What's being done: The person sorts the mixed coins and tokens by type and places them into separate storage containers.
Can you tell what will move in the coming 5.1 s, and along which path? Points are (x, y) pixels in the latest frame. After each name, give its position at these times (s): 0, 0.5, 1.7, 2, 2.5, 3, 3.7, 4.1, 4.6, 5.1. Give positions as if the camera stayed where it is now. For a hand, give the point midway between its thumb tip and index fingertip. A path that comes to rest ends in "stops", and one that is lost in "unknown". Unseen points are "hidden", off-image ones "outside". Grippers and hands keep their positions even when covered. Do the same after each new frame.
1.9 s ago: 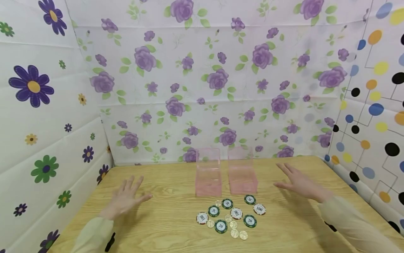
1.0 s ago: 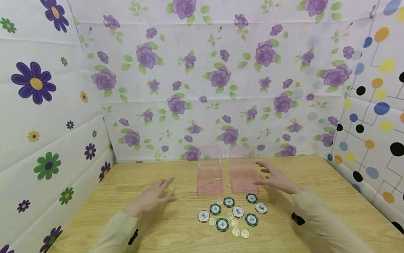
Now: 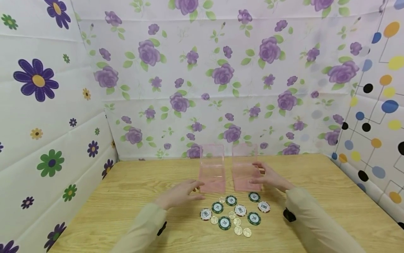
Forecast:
gold coin: (222, 200) (222, 200) (222, 200) (222, 200) (223, 203) (224, 204) (225, 205) (225, 204) (229, 195) (231, 182)
left hand: (202, 188) (213, 193) (221, 200) (220, 200) (220, 202) (221, 202) (223, 202) (222, 199) (223, 191) (224, 177)

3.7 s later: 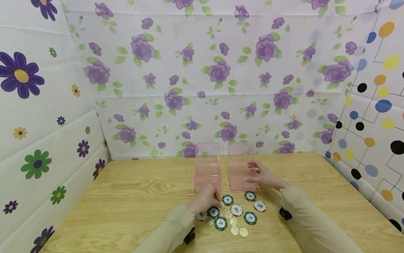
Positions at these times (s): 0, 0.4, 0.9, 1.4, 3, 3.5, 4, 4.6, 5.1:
gold coin: (222, 205) (222, 204) (225, 196) (227, 181) (251, 186) stops
left hand: (219, 202) (218, 199) (219, 191) (220, 176) unknown

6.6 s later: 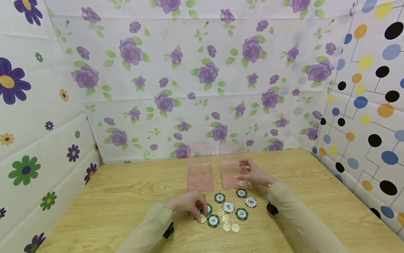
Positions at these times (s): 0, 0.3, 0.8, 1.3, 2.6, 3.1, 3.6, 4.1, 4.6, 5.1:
gold coin: (203, 219) (203, 218) (203, 215) (209, 200) (219, 172) (223, 168) (227, 168) hidden hidden hidden
left hand: (202, 214) (201, 211) (201, 207) (205, 195) (212, 169) (217, 166) (221, 165) stops

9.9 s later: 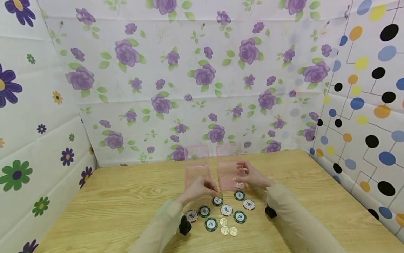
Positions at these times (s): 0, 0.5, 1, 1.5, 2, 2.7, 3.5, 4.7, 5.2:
gold coin: (220, 195) (218, 185) (217, 177) (221, 171) (225, 169) hidden hidden hidden hidden

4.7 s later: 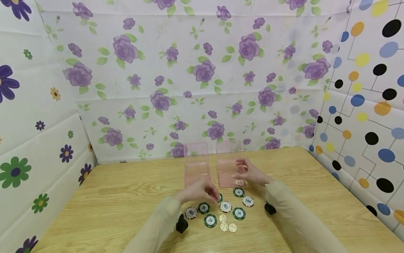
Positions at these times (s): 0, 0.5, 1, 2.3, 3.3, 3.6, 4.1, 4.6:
gold coin: (223, 218) (223, 218) (223, 218) (223, 217) (224, 197) (222, 190) (220, 186) (221, 174)
left hand: (214, 198) (217, 206) (220, 210) (220, 210) (220, 192) (218, 186) (215, 179) (215, 171)

